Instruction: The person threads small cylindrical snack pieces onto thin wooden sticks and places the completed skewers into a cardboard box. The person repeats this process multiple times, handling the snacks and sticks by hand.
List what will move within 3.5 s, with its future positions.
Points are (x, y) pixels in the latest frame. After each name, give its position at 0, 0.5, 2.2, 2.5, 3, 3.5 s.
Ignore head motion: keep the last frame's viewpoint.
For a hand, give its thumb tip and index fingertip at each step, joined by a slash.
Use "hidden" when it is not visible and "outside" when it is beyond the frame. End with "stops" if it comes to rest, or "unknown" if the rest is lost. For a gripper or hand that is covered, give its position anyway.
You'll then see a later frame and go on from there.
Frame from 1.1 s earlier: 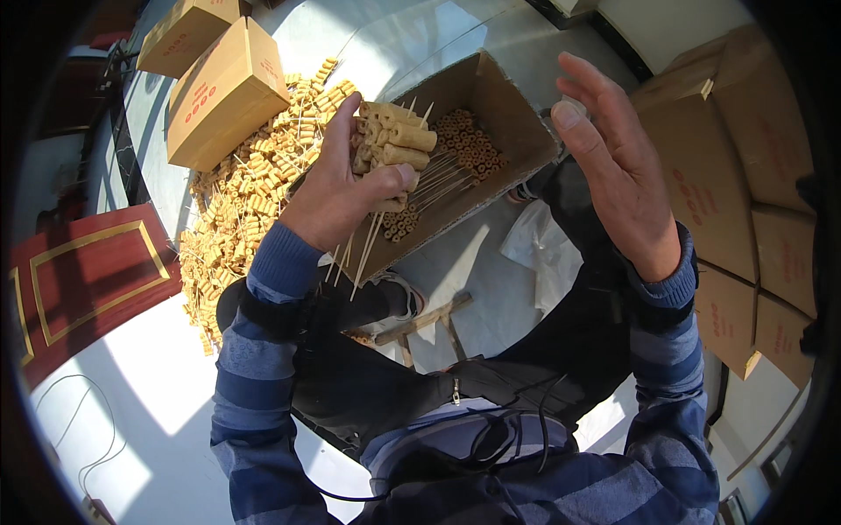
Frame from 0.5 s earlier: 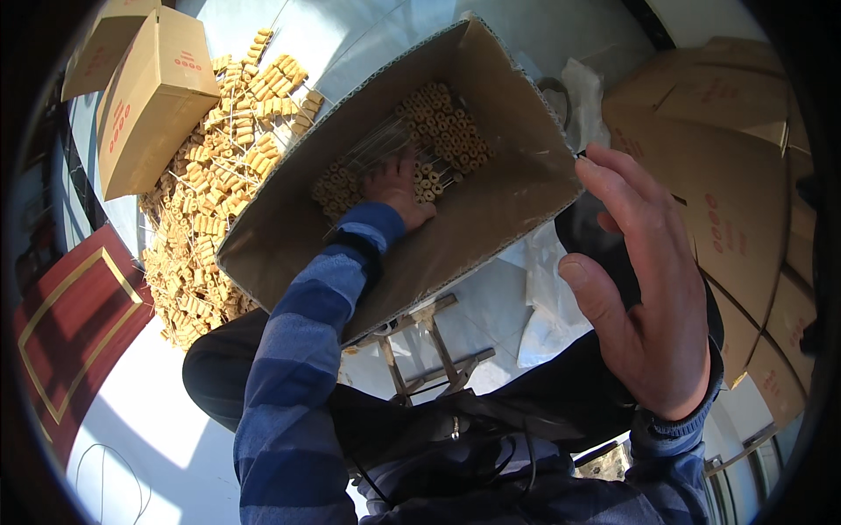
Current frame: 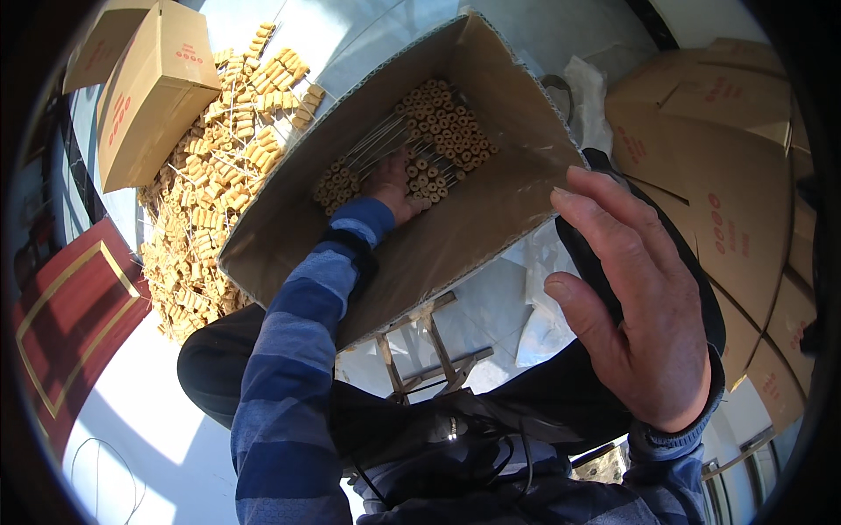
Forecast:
bundle of snack skewers: (422, 177) (424, 180) (416, 197) (416, 197) hidden hidden
left hand: (426, 203)/(403, 143) (421, 186)/(403, 150) (375, 219)/(362, 180) (177, 401)/(172, 382) (300, 343)/(309, 339) (359, 319)/(369, 327)
right hand: (563, 285)/(569, 198) (544, 297)/(546, 223) (497, 266)/(495, 217) (356, 378)/(342, 335) (298, 453)/(291, 429) (297, 465)/(290, 444)

